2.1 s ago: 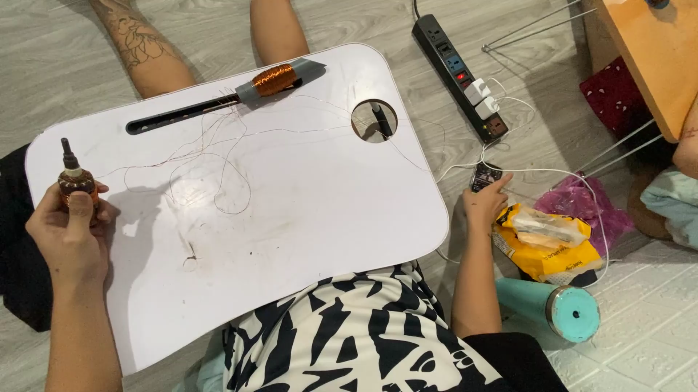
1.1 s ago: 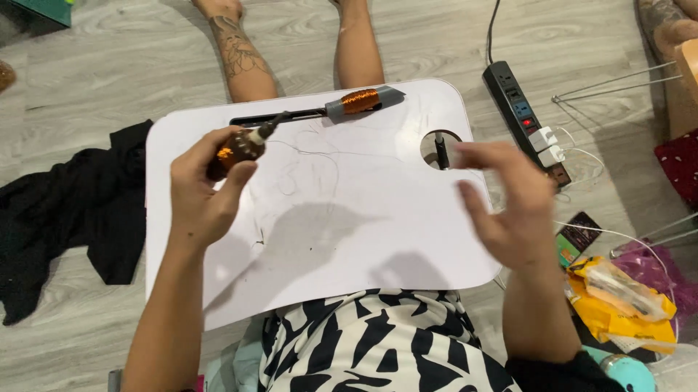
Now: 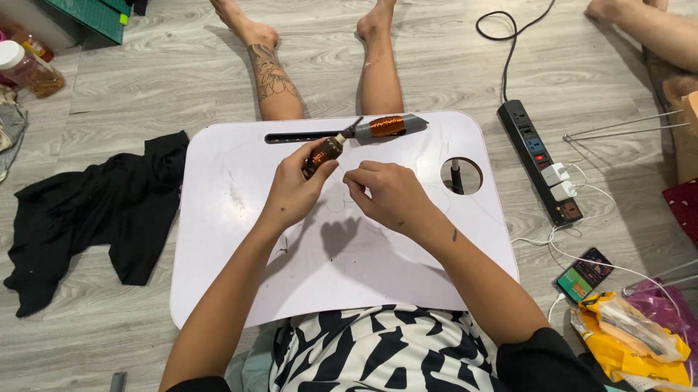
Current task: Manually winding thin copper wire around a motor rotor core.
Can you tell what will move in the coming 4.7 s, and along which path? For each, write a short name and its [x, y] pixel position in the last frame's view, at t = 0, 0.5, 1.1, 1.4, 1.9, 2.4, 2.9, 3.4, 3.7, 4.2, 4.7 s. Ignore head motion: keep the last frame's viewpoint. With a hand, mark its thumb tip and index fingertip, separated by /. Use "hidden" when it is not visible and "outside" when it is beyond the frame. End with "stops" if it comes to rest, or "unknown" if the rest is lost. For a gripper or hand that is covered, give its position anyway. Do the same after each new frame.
copper-wound motor rotor: [322, 157] [317, 154] [317, 156] [313, 155] [306, 149] [309, 150] [314, 152] [312, 152] [316, 156] [338, 212] [356, 231]
thin loose copper wire: [345, 191] [354, 179] [353, 171] [365, 176] [386, 170] [386, 167] [391, 167] [396, 164] [393, 168] [417, 208] [417, 208]
left hand: [334, 164]/[327, 145] [330, 163]/[326, 141] [324, 159]/[333, 137] [317, 155]/[326, 136] [312, 150]/[319, 133] [316, 150]/[323, 136] [324, 158]/[329, 150] [321, 158]/[326, 153] [330, 165]/[325, 138] [336, 208]/[350, 191] [339, 233]/[364, 214]
right hand: [353, 180]/[349, 178] [353, 185]/[349, 157] [367, 172]/[359, 161] [379, 172]/[370, 158] [433, 153]/[426, 145] [460, 159]/[453, 153] [553, 125]/[520, 132] [528, 133]/[537, 154] [490, 167]/[514, 174] [508, 207]/[525, 154] [542, 250]/[578, 226]

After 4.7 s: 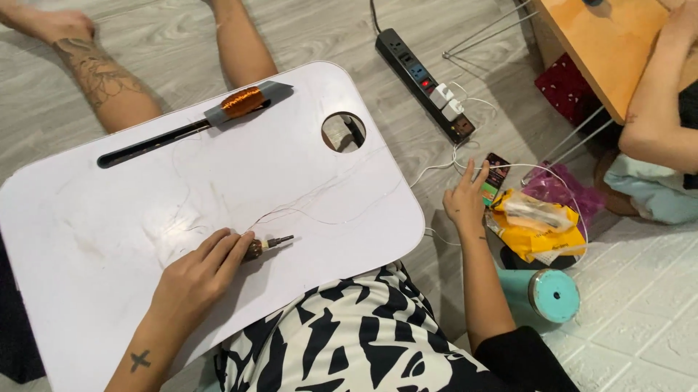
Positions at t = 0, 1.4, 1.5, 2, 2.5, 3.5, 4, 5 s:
copper-wound motor rotor: [248, 250] [232, 249] [229, 250] [191, 234] [142, 202] [130, 229] [105, 232] [104, 239]
thin loose copper wire: [322, 204] [322, 204] [322, 204] [267, 231] [213, 203] [216, 214] [215, 214] [214, 198]
left hand: [231, 259]/[249, 231] [234, 258]/[241, 229] [232, 259]/[237, 230] [219, 237]/[218, 201] [178, 198]/[163, 164] [157, 222]/[141, 197] [128, 223]/[96, 205] [208, 221]/[206, 200]
right hand: [451, 191]/[473, 160] [470, 189]/[488, 179] [479, 190]/[482, 196] [286, 211]/[246, 188] [207, 196]/[205, 197] [228, 211]/[224, 208] [233, 213]/[225, 209] [216, 215]/[204, 205]

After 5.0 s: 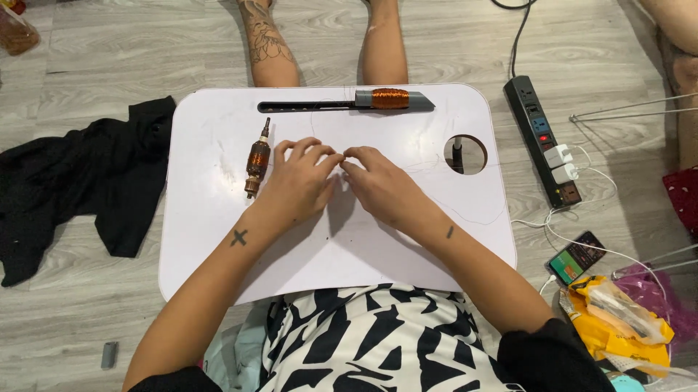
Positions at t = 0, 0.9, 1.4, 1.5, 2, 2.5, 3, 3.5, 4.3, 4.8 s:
thin loose copper wire: [342, 161] [371, 166] [395, 173] [394, 174] [393, 174] [397, 171] [356, 196] [460, 199] [440, 200] [402, 187]
left hand: [333, 178]/[340, 160] [346, 169]/[348, 166] [342, 168]/[345, 165] [341, 168]/[345, 167] [344, 171]/[345, 168] [346, 171]/[355, 157] [467, 194]/[464, 156] [466, 183]/[469, 175] [452, 183]/[457, 174] [358, 187]/[371, 172]
right hand: [350, 176]/[343, 164] [395, 172]/[391, 165] [510, 175]/[511, 178] [512, 165]/[507, 171] [501, 148]/[497, 147] [537, 134]/[550, 114] [499, 136]/[508, 115] [503, 130]/[525, 142] [613, 169]/[573, 158] [659, 200]/[610, 167]

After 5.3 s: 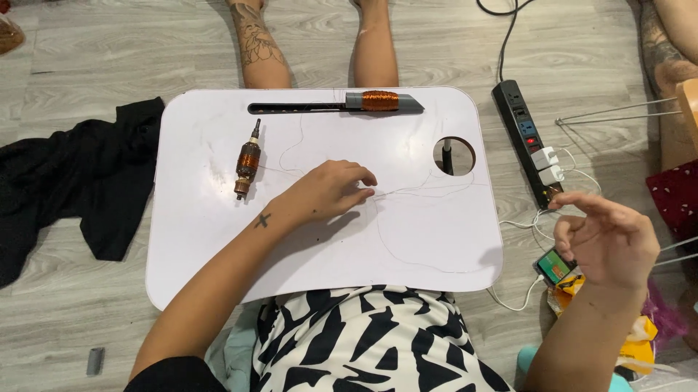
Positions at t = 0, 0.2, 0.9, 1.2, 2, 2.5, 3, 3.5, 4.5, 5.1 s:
thin loose copper wire: [398, 192] [404, 199] [409, 200] [420, 207] [434, 217] [431, 201] [426, 190] [435, 201] [426, 185] [431, 185]
left hand: [369, 192]/[370, 187] [372, 203]/[370, 191] [370, 204]/[368, 203] [379, 202]/[380, 198] [425, 212]/[424, 202] [423, 200]/[428, 198] [420, 175]/[418, 175] [417, 200]/[417, 173] [400, 176]/[398, 168] [402, 183]/[400, 178]
right hand: [618, 216]/[572, 196] [571, 204]/[552, 208] [566, 218]/[560, 201] [543, 222]/[531, 218] [445, 223]/[442, 216] [437, 197]/[437, 195] [436, 200]/[437, 200] [462, 175]/[461, 173] [466, 211]/[467, 187] [495, 172]/[479, 172]

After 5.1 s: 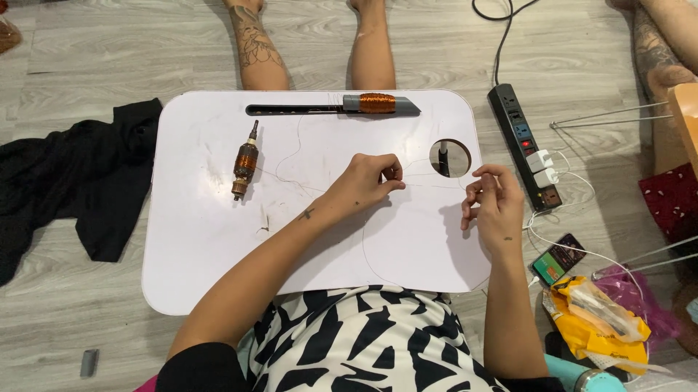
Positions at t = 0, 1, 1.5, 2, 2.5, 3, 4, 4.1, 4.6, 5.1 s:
copper-wound motor rotor: [245, 162] [245, 162] [245, 162] [245, 162] [245, 162] [244, 157] [242, 148] [237, 141] [261, 129] [284, 145]
thin loose copper wire: [428, 186] [431, 192] [431, 189] [425, 187] [402, 192] [402, 192] [302, 173] [306, 172] [311, 168] [387, 223]
left hand: [399, 184]/[397, 180] [394, 181]/[393, 176] [394, 179]/[390, 175] [396, 181]/[393, 164] [338, 180]/[344, 162] [279, 154]/[293, 148] [249, 156]/[237, 161] [243, 151]/[233, 148] [273, 140]/[261, 120] [296, 153]/[298, 128]
right hand: [490, 173]/[475, 173] [478, 199]/[481, 188] [499, 208]/[500, 199] [515, 216]/[514, 208] [503, 208]/[506, 189] [355, 216]/[353, 182] [308, 171]/[310, 172] [312, 170]/[313, 169] [324, 156]/[307, 144] [322, 159]/[322, 157]

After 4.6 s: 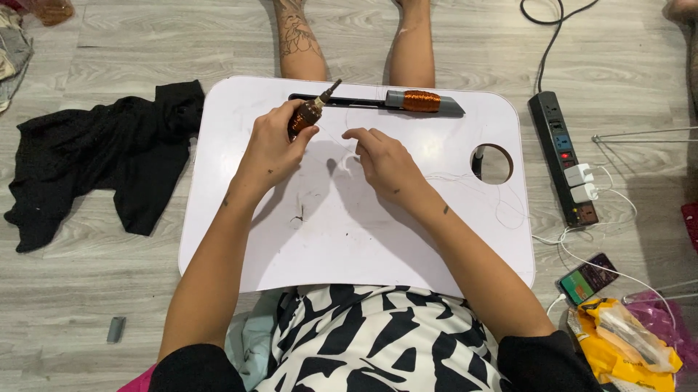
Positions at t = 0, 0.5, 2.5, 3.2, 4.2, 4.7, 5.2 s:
copper-wound motor rotor: [305, 117] [330, 133] hidden [361, 120] [413, 204] [349, 108] [338, 94]
thin loose copper wire: [349, 159] [420, 222] [407, 177] [366, 202] [416, 171] [378, 191] [365, 192]
left hand: [315, 128]/[304, 107] [338, 142]/[344, 117] outside/[16, 78] [369, 138]/[370, 103] [404, 195]/[422, 182] [364, 119]/[350, 86] [342, 99]/[337, 86]
right hand: [363, 149]/[347, 135] [359, 151]/[359, 150] [453, 138]/[446, 121] [386, 171]/[369, 178] [446, 145]/[423, 147] [395, 147]/[379, 147] [393, 155]/[369, 141]

